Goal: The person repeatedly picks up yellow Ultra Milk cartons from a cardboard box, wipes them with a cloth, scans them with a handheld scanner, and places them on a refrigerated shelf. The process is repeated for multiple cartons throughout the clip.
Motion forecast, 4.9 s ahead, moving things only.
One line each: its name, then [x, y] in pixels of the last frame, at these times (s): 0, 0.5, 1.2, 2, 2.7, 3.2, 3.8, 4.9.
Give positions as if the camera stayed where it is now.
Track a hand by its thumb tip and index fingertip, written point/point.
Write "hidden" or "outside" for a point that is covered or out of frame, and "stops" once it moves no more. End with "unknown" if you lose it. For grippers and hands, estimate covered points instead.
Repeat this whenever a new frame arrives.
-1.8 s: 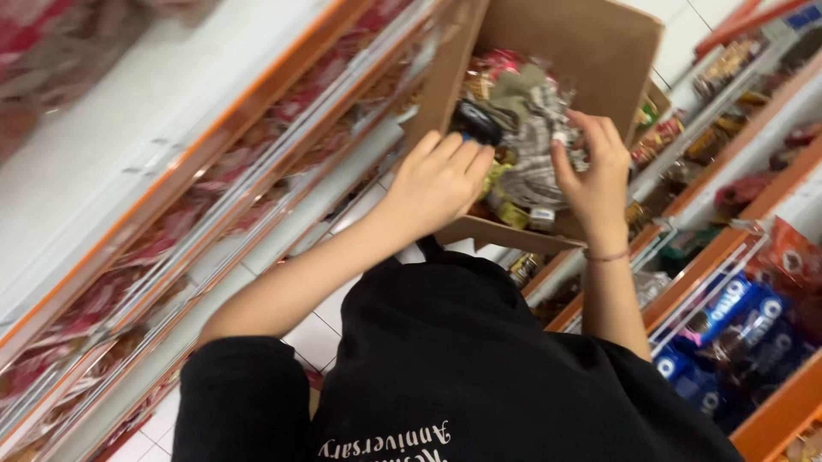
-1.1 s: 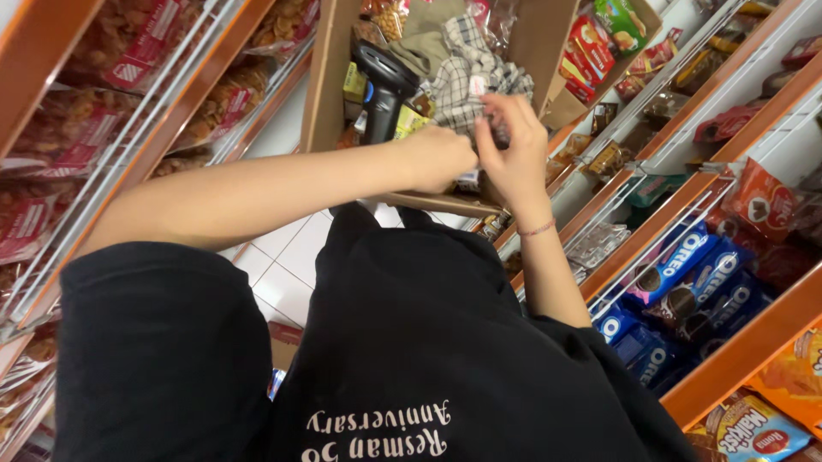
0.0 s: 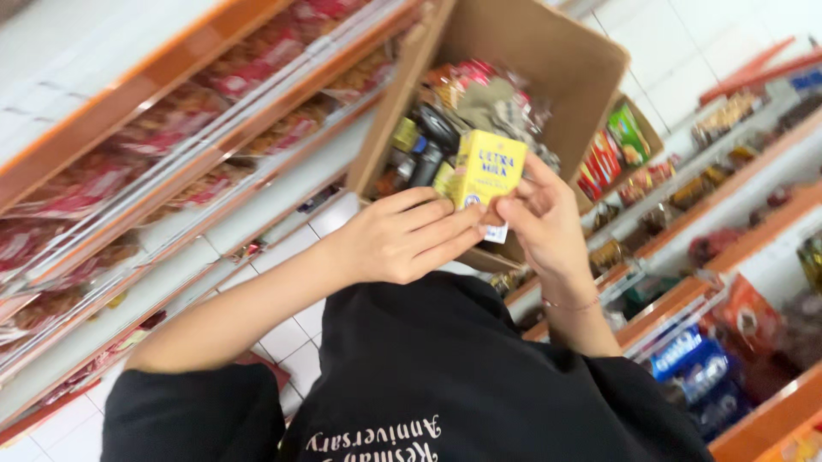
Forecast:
yellow Ultra Milk carton: [489, 177] [251, 147] hidden hidden hidden hidden hidden hidden
left hand: [455, 246]/[474, 223] [216, 240]/[118, 113] unknown
right hand: [496, 199]/[500, 144] [282, 197]/[266, 49] unknown

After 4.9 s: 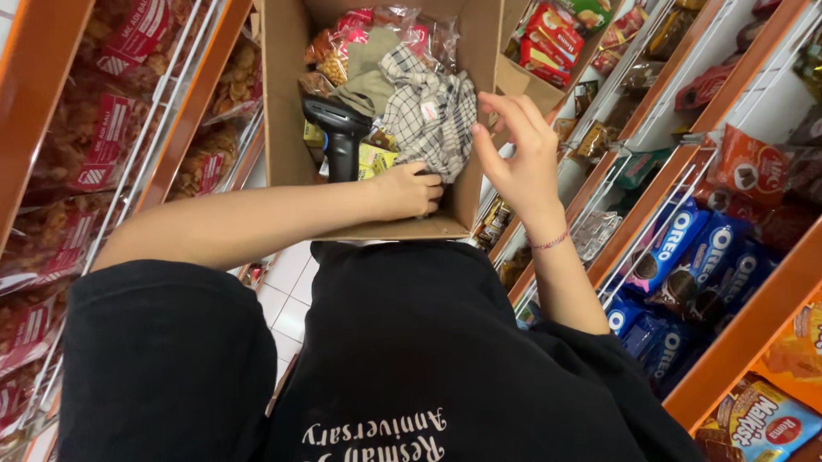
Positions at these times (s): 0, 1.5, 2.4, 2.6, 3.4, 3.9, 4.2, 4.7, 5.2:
yellow Ultra Milk carton: hidden [466, 150] [426, 139] [441, 133] [455, 116] [439, 152] [466, 150] [420, 164] [499, 140]
olive green cloth: [366, 71] [360, 66] [361, 172] [340, 246] [414, 198] [371, 184] [357, 220] [357, 158] [386, 179]
left hand: [422, 213]/[432, 210] [341, 56]/[333, 51] [386, 214]/[395, 165] [379, 234]/[395, 203] [403, 253]/[423, 217] [399, 204]/[402, 142] [388, 197]/[403, 167] [403, 162]/[395, 87] [412, 188]/[423, 153]
right hand: [477, 128]/[482, 99] [501, 136]/[454, 115] [434, 150]/[415, 115] [485, 128]/[442, 105] [501, 121]/[457, 102] [464, 151]/[438, 135] [504, 141]/[473, 123] [423, 199]/[417, 146] [525, 141]/[502, 87]

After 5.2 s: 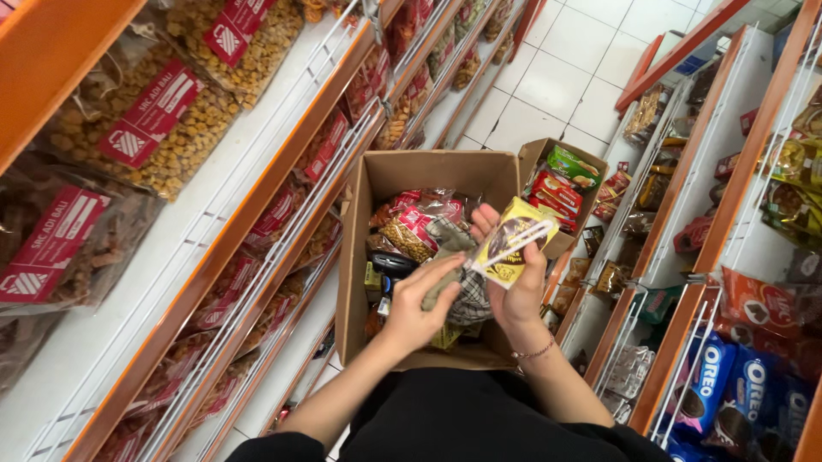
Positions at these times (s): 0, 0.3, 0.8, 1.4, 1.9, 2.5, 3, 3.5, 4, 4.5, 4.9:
yellow Ultra Milk carton: [512, 243] [512, 232] [544, 239] [512, 224] [479, 239] [473, 237] [478, 237] [476, 234] [559, 216] [504, 217] [499, 217]
olive green cloth: [443, 276] [426, 243] stops
checkered cloth: [465, 276] [465, 276] [456, 233] [468, 202] [437, 217] [419, 216] [416, 252] [436, 216] [496, 271] [470, 273] [470, 273]
black handheld barcode scanner: [392, 268] [392, 268] [392, 268] [392, 268] [392, 268] [392, 268] [392, 268] [392, 268] [392, 268] [384, 226] [401, 219]
left hand: [457, 286]/[460, 260] [437, 282]/[423, 235] [442, 257]/[462, 210] [486, 264]/[468, 188] [440, 261]/[449, 221] [424, 249]/[431, 195] [415, 256]/[421, 218] [466, 264]/[448, 193] [508, 301]/[515, 258] [390, 243]/[387, 245] [418, 244]/[400, 239]
right hand: [530, 240]/[506, 209] [538, 239]/[513, 215] [557, 235]/[552, 209] [500, 230]/[508, 188] [494, 228]/[491, 183] [490, 233]/[477, 204] [505, 224]/[484, 204] [496, 261]/[468, 223] [576, 229]/[557, 209] [507, 222]/[508, 192] [499, 224]/[501, 195]

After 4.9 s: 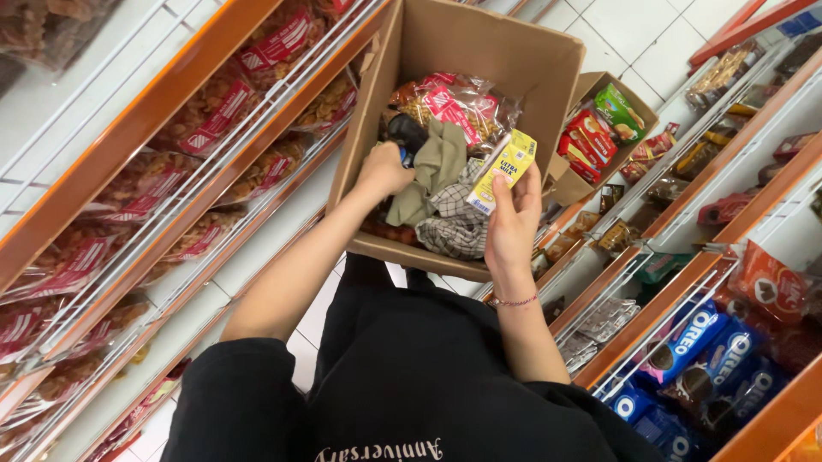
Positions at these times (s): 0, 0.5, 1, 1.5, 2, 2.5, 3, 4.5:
yellow Ultra Milk carton: [502, 171] [510, 160] [508, 150] [484, 162] [380, 179] outside outside outside
black handheld barcode scanner: [403, 136] [417, 148] [385, 220] [378, 171] hidden hidden hidden hidden
left hand: [411, 172]/[396, 159] [423, 218]/[430, 174] [383, 271]/[396, 236] [374, 211]/[373, 153] [345, 225]/[331, 145] outside unknown
right hand: [499, 178]/[515, 149] [508, 163]/[528, 139] [499, 154]/[524, 138] [475, 168]/[509, 148] [391, 203]/[414, 135] [40, 220]/outside unknown

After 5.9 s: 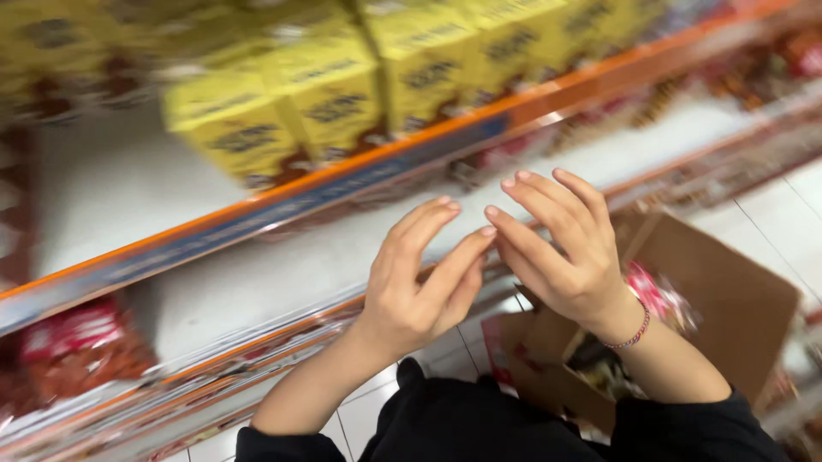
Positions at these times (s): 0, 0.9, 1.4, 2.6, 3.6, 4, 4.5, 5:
yellow Ultra Milk carton: hidden hidden hidden hidden [703, 299] [732, 299] [729, 304] [725, 336]
olive green cloth: hidden hidden hidden [618, 237] [692, 280] [708, 348] [718, 342] [712, 316]
checkered cloth: hidden [679, 352] [686, 319] [745, 262] stops
left hand: [472, 254]/[484, 226] [656, 355]/[683, 309] [663, 311]/[673, 288] [619, 241]/[606, 231] [698, 315]/[710, 269] [715, 367]/[722, 347] [698, 387]/[718, 368] [701, 347]/[722, 330]
right hand: [503, 230]/[492, 209] [719, 321]/[735, 296] [706, 328]/[738, 297] [644, 302]/[644, 285] [719, 293]/[695, 265] [790, 294]/[764, 257] [787, 305]/[749, 262] [761, 331]/[724, 307]

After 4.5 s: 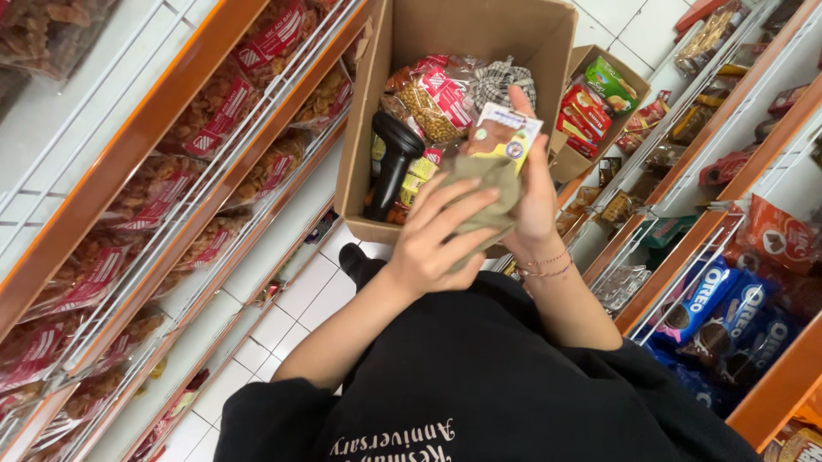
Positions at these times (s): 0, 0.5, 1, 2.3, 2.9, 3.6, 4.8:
yellow Ultra Milk carton: [500, 148] [513, 178] [457, 195] [542, 190] [534, 191] [542, 182] [515, 172]
olive green cloth: [482, 199] [469, 173] [417, 147] [447, 182] [447, 182] [447, 182] hidden
checkered cloth: [498, 85] [498, 85] [498, 85] [498, 85] [544, 101] [577, 122] [519, 116]
left hand: [476, 248]/[485, 226] [468, 209]/[481, 185] [414, 189]/[414, 138] [475, 179]/[492, 143] [486, 149]/[511, 103] [483, 212]/[508, 184] [440, 162]/[462, 134]
right hand: [544, 132]/[514, 90] [541, 163]/[511, 146] [493, 182]/[471, 161] [566, 199]/[558, 168] [550, 191]/[550, 173] [552, 183]/[556, 155] [522, 177]/[539, 154]

